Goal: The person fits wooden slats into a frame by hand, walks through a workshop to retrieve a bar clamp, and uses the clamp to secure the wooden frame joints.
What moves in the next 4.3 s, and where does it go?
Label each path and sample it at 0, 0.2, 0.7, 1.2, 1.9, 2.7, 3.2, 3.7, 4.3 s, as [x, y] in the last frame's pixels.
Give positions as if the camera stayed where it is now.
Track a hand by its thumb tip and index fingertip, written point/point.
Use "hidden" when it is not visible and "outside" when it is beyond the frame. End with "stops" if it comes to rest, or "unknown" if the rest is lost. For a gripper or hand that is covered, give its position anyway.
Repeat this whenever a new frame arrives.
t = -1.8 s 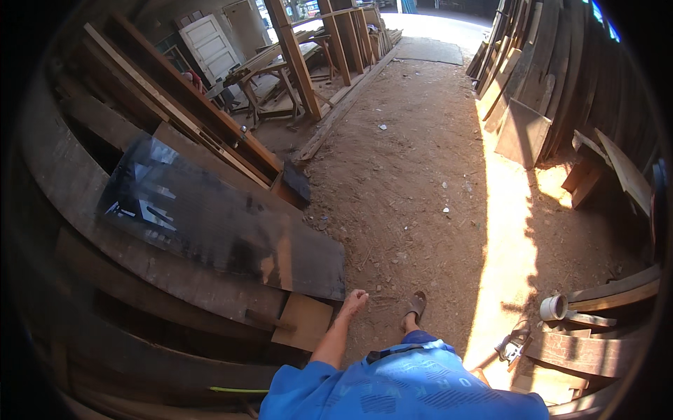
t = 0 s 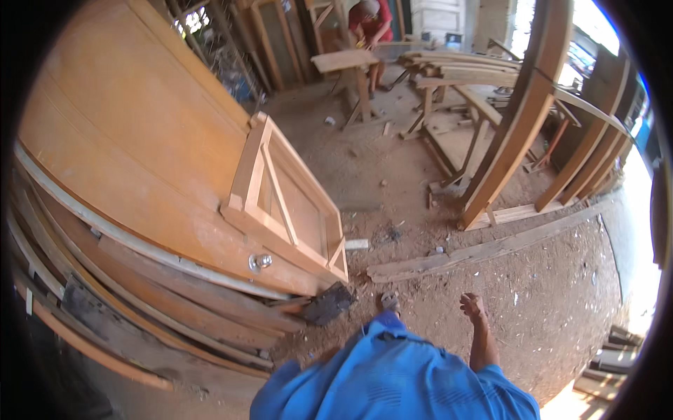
metal grille gate: [216, 52] [216, 52] [216, 52] [216, 52] [216, 52] [227, 59] [235, 51] [255, 51] [272, 58]
left hand: [350, 344]/[346, 348] [375, 281]/[370, 285] [397, 201]/[397, 203] [357, 193]/[358, 200] [278, 112]/[278, 117] [215, 69]/[207, 76] [245, 62]/[242, 62] [262, 59]/[263, 56] [235, 116]/[233, 121]
right hand: [467, 296]/[467, 299] [473, 305]/[475, 305] [458, 229]/[460, 232] [398, 142]/[396, 143] [361, 138]/[364, 139] [296, 100]/[298, 102] [281, 100]/[281, 102] [298, 99]/[299, 101] [278, 91]/[279, 92]

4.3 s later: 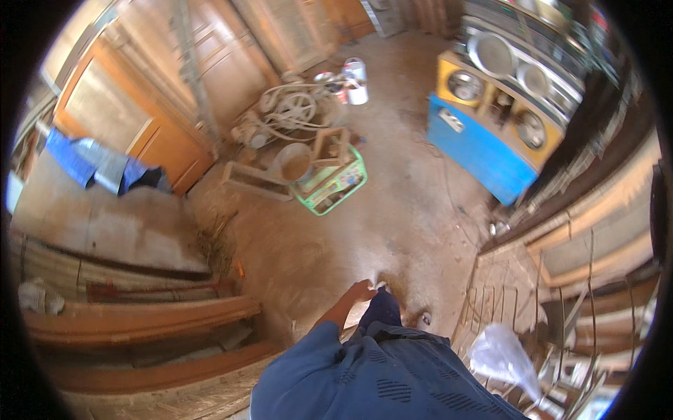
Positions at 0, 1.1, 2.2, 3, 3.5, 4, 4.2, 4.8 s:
left hand: [378, 292]/[371, 287] [320, 296]/[324, 300] [351, 175]/[350, 179] [350, 103]/[346, 108] [370, 71]/[367, 75] [371, 46]/[370, 52] [366, 33]/[362, 37] [352, 14]/[349, 16]
right hand: [481, 342]/[478, 344] [331, 183]/[335, 182] [421, 196]/[423, 198] [427, 119]/[429, 121] [433, 94]/[434, 96] [400, 25]/[400, 26] [391, 22]/[391, 24] [377, 21]/[378, 22]

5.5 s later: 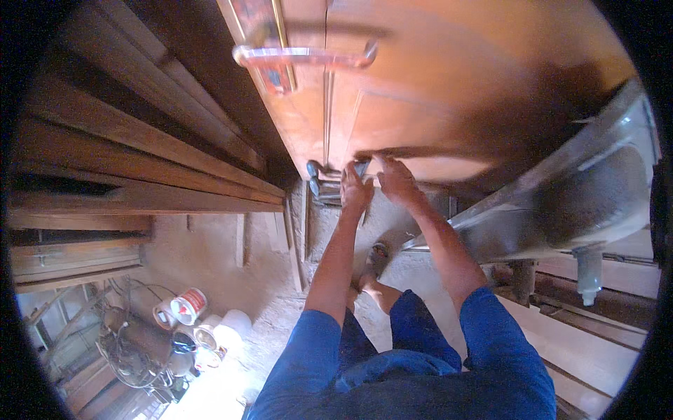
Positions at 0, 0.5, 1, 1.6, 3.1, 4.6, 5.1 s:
metal bar clamp with blue handle: [339, 191] [334, 204] [336, 215] [334, 215] [279, 309] outside outside
metal bar clamp with blue handle: [342, 171] [331, 181] [333, 187] [362, 198] hidden hidden hidden
left hand: [368, 179]/[350, 160] [363, 203]/[356, 195] [364, 228]/[358, 222] [362, 233]/[356, 225] [282, 374]/[282, 366] outside outside
right hand: [379, 173]/[372, 157] [364, 175]/[369, 164] [368, 191]/[370, 182] [400, 225]/[402, 222] [297, 373]/[280, 353] outside outside

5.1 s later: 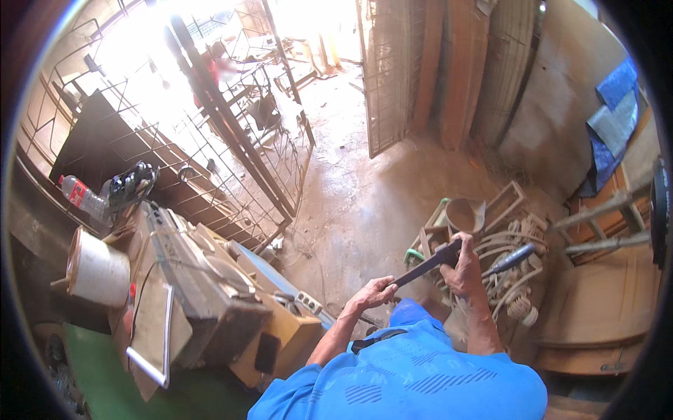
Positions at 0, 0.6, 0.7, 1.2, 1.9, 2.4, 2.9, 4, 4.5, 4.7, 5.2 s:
metal bar clamp with blue handle: [429, 266] [367, 146] [356, 139] [332, 108] [329, 71] [333, 46] [340, 44] [373, 34] [402, 31] [413, 32] [443, 36]
metal grille gate: [237, 126] [237, 126] [237, 126] [237, 126] [246, 86] hidden hidden hidden hidden hidden hidden
left hand: [396, 286]/[392, 293] [352, 166]/[346, 173] [344, 157]/[340, 163] [323, 115]/[322, 118] [315, 102]/[310, 104] [321, 88]/[316, 92] [320, 62]/[320, 62] [358, 41]/[356, 43] [389, 33]/[387, 35] [400, 34]/[399, 35] [437, 35]/[436, 36]
right hand: [444, 263]/[455, 238] [370, 119]/[367, 124] [359, 113]/[355, 120] [334, 99]/[335, 103] [331, 67]/[332, 70] [337, 43]/[337, 47] [346, 24]/[345, 27] [384, 26]/[382, 27] [413, 27]/[411, 27] [424, 29]/[422, 29] [448, 36]/[447, 37]

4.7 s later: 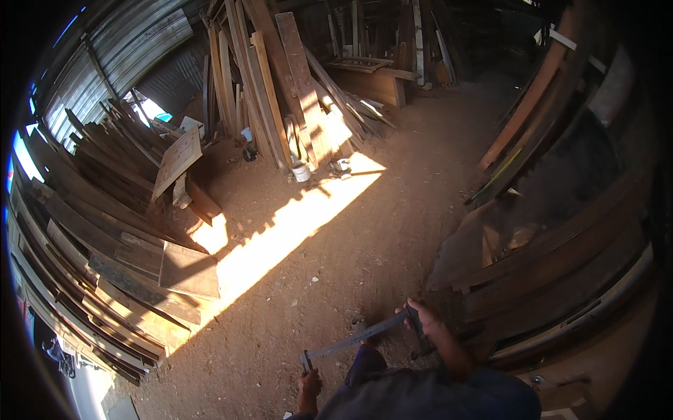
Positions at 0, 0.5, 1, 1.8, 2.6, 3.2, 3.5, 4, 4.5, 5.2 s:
metal bar clamp with blue handle: [363, 335] [382, 228] [386, 168] [426, 127] [438, 85] [425, 71] [416, 66] [393, 66] [375, 67] [376, 70]
left hand: [318, 370]/[316, 373] [339, 239]/[336, 244] [352, 190]/[349, 195] [398, 129]/[394, 132] [420, 85]/[418, 87] [414, 78]/[413, 80] [405, 71]/[404, 73] [385, 77]/[384, 76] [368, 72]/[367, 75] [370, 73]/[366, 75]
right hand: [412, 300]/[409, 308] [437, 221]/[433, 225] [418, 148]/[420, 154] [450, 130]/[452, 133] [459, 88]/[460, 87] [438, 66]/[439, 66] [429, 63]/[430, 63] [403, 58]/[403, 60] [383, 63]/[382, 64] [385, 66]/[386, 66]

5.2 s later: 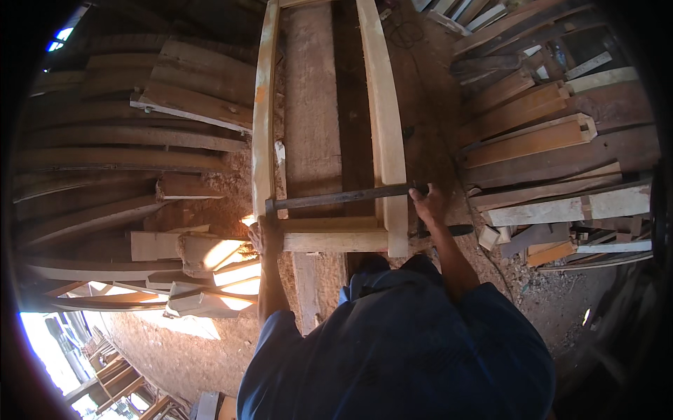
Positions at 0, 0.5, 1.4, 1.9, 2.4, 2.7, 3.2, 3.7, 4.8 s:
left hand: [284, 225]/[264, 222] [274, 219]/[259, 215] [270, 223]/[259, 219] [268, 220]/[256, 221] [268, 221]/[256, 224] [267, 217]/[258, 224] [269, 224]/[261, 223] [269, 212]/[263, 225] [269, 216]/[264, 212]
right hand: [411, 190]/[426, 182] [406, 194]/[421, 184] [441, 237]/[437, 230] [447, 240]/[442, 232] [449, 242]/[445, 231] [446, 247]/[447, 236] [445, 235]/[443, 222] [403, 199]/[420, 178] [405, 198]/[419, 186]

